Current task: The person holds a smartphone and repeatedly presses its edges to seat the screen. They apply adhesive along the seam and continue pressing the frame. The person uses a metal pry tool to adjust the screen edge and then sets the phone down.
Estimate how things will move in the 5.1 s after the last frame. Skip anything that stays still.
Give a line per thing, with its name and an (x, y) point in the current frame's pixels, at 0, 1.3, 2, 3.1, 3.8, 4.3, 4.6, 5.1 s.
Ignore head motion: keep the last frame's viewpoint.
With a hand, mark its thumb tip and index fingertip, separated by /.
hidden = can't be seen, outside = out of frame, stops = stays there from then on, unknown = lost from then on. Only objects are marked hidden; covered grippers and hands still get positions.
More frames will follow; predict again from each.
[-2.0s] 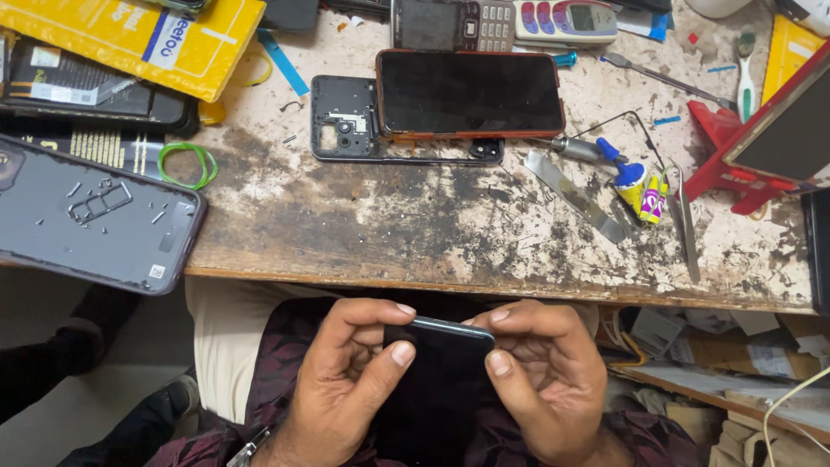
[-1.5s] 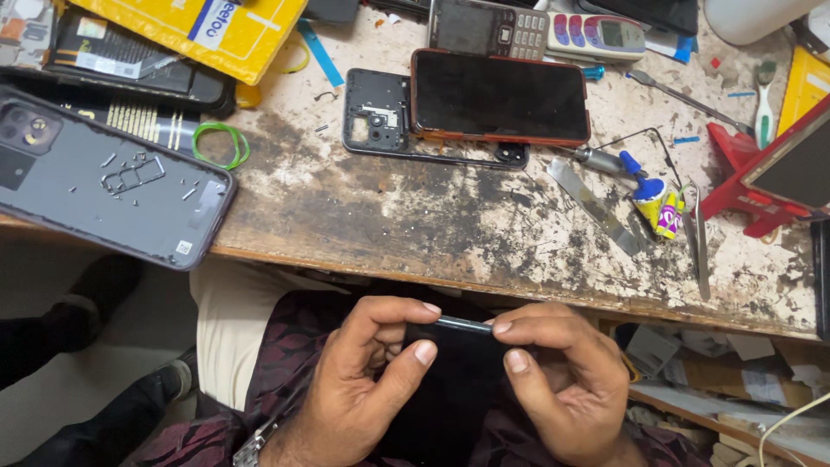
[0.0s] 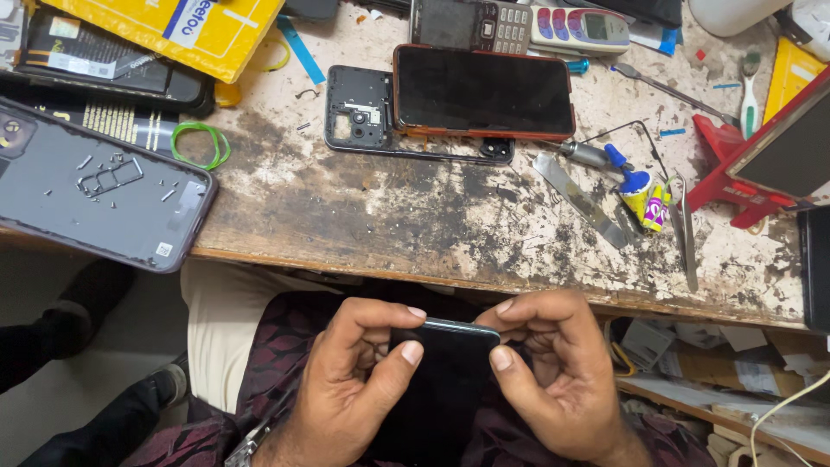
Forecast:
black smartphone with blue frame: (438, 393) (443, 394) (446, 386) (451, 390) (455, 394) (441, 388) stops
left hand: (413, 348)/(412, 318) (425, 351)/(425, 318) (427, 346)/(435, 300) (440, 325)/(426, 323) (446, 332)/(427, 328) (433, 327)/(428, 312) (430, 337)/(427, 305) (435, 343)/(429, 318)
right hand: (498, 352)/(510, 311) (507, 352)/(497, 333) (517, 343)/(513, 325) (512, 350)/(526, 326) (510, 350)/(500, 334) (500, 346)/(518, 322) (502, 344)/(493, 320) (504, 346)/(495, 330)

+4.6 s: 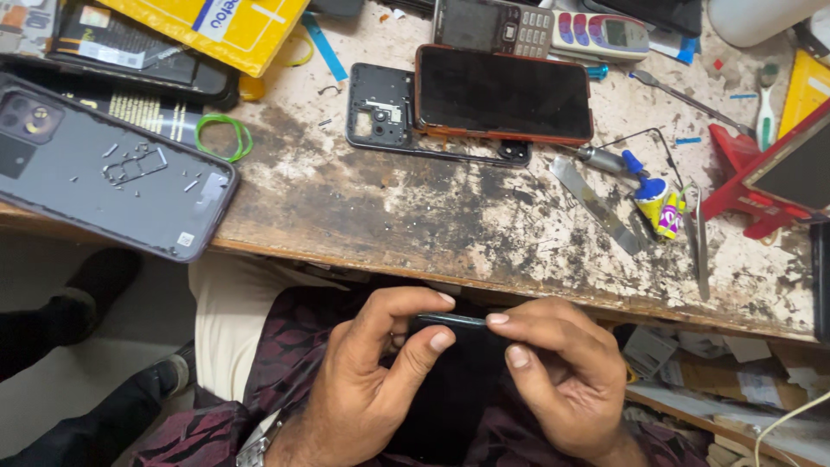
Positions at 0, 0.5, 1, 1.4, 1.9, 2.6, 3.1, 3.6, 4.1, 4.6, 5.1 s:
black smartphone with blue frame: (454, 389) (457, 390) (454, 380) (482, 311) (481, 324) (494, 336) (501, 360) (485, 350) (484, 338) (478, 345) (474, 363)
left hand: (443, 336)/(441, 305) (447, 343)/(442, 318) (457, 362)/(456, 312) (483, 315)/(482, 260) (474, 311)/(470, 256) (483, 337)/(485, 298) (477, 364)/(493, 331) (479, 353)/(484, 314) (475, 341)/(476, 296) (475, 335)/(469, 288) (476, 357)/(477, 297)
right hand: (513, 346)/(505, 322) (514, 349)/(506, 333) (528, 340)/(535, 311) (512, 335)/(521, 285) (533, 316)/(573, 256) (520, 320)/(548, 306) (506, 358)/(546, 351) (492, 334)/(519, 328) (503, 314)/(524, 314) (582, 298)/(594, 283) (537, 324)/(558, 318)

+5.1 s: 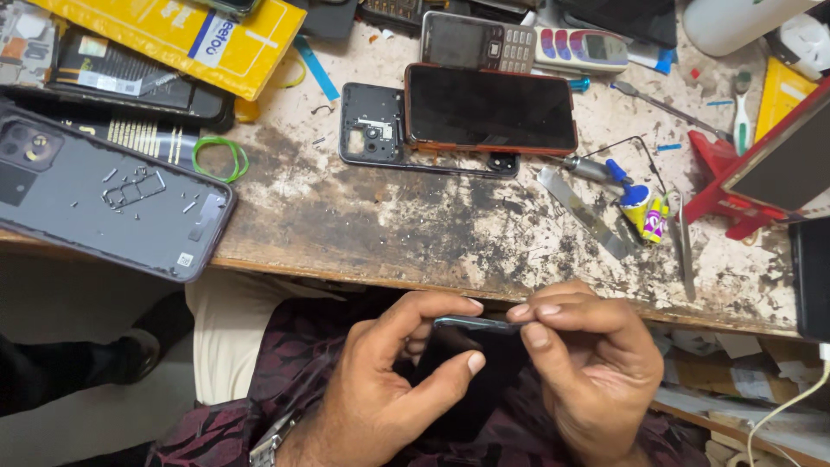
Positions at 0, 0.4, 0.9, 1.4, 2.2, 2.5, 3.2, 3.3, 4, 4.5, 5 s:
left hand: (471, 365)/(470, 306) (473, 365)/(473, 316) (450, 330)/(451, 340) (456, 333)/(460, 337) (458, 345)/(454, 349) (457, 342)/(453, 350) (465, 349)/(452, 354) (462, 350)/(451, 354) (463, 348)/(456, 352) (460, 346)/(453, 353) (456, 345)/(447, 355)
right hand: (529, 331)/(549, 325) (521, 335)/(541, 329) (511, 338)/(528, 330) (516, 353)/(526, 340) (509, 364)/(515, 349) (508, 365)/(516, 347) (514, 374)/(534, 338) (518, 377)/(536, 341) (522, 361)/(531, 326) (515, 359)/(526, 326) (538, 341)/(524, 313)

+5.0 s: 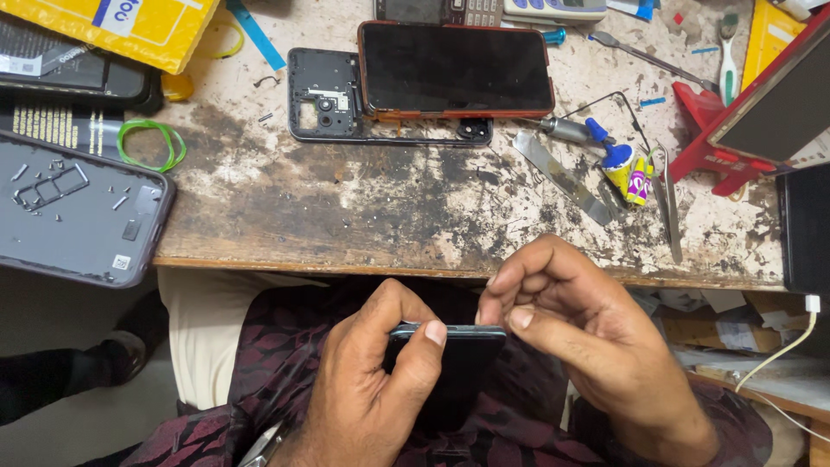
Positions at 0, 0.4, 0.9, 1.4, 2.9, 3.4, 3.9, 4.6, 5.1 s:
black smartphone with blue frame: (450, 370) (457, 366) (469, 373) (469, 371) (458, 367) stops
left hand: (433, 328)/(425, 339) (443, 337)/(428, 345) (456, 348)/(434, 357) (457, 344)/(433, 358) (436, 338)/(430, 343) (439, 336)/(433, 344) (416, 330)/(436, 341) (425, 323)/(426, 335) (430, 333)/(426, 343)
right hand: (520, 317)/(504, 289) (488, 343)/(486, 298) (495, 358)/(506, 323) (510, 330)/(500, 304) (491, 345)/(504, 306) (466, 343)/(489, 302) (470, 336)/(496, 297) (529, 312)/(510, 287) (526, 318)/(506, 290)

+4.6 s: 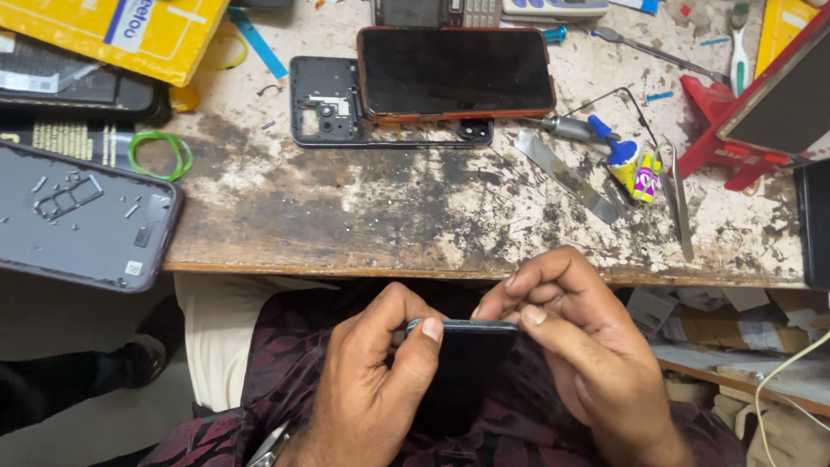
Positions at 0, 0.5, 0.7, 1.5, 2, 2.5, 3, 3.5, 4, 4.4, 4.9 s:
black smartphone with blue frame: (460, 370) (462, 373) (466, 372) (466, 363) (472, 370) (474, 369) (461, 370) (466, 366) (451, 335) (456, 333) (457, 338)
left hand: (429, 325)/(431, 338) (435, 335)/(431, 345) (441, 338)/(434, 349) (445, 346)/(453, 328) (466, 364)/(470, 332) (463, 357)/(461, 327) (442, 345)/(446, 323) (445, 349)/(449, 326) (428, 290)/(437, 269) stops
right hand: (534, 314)/(515, 288) (531, 319)/(510, 291) (524, 326)/(519, 296) (516, 327)/(535, 297) (519, 336)/(497, 324) (526, 328)/(505, 316) (541, 314)/(514, 289) (509, 317)/(513, 293) (502, 314)/(512, 250) (507, 309)/(523, 245) (512, 302)/(547, 234)

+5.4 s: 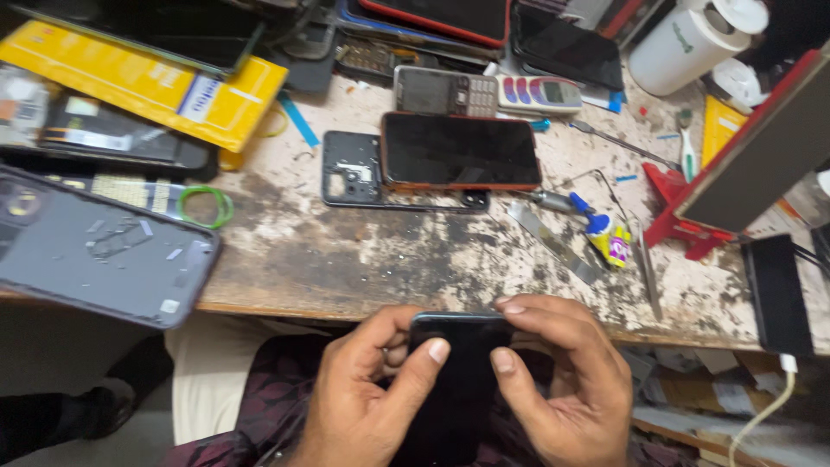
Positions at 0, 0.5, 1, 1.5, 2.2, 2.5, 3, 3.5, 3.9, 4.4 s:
black smartphone with blue frame: (456, 389) (399, 330) (404, 359) (423, 373) (423, 365) (395, 316) (384, 341) (410, 321) (425, 327) (535, 216)
left hand: (437, 349)/(440, 330) (374, 311)/(378, 294) (381, 313)/(387, 298) (408, 345)/(413, 318) (403, 338)/(406, 314) (364, 326)/(359, 310) (347, 297)/(352, 269) (372, 284)/(376, 260) (400, 298)/(396, 268) (519, 276)/(473, 244)
right hand: (501, 353)/(517, 315) (515, 286)/(471, 235) (540, 343)/(545, 325) (426, 346)/(427, 316) (529, 295)/(516, 244) (363, 338)/(281, 344) (626, 270)/(487, 161) (415, 377)/(484, 265) (384, 394)/(488, 272) (456, 357)/(542, 245)

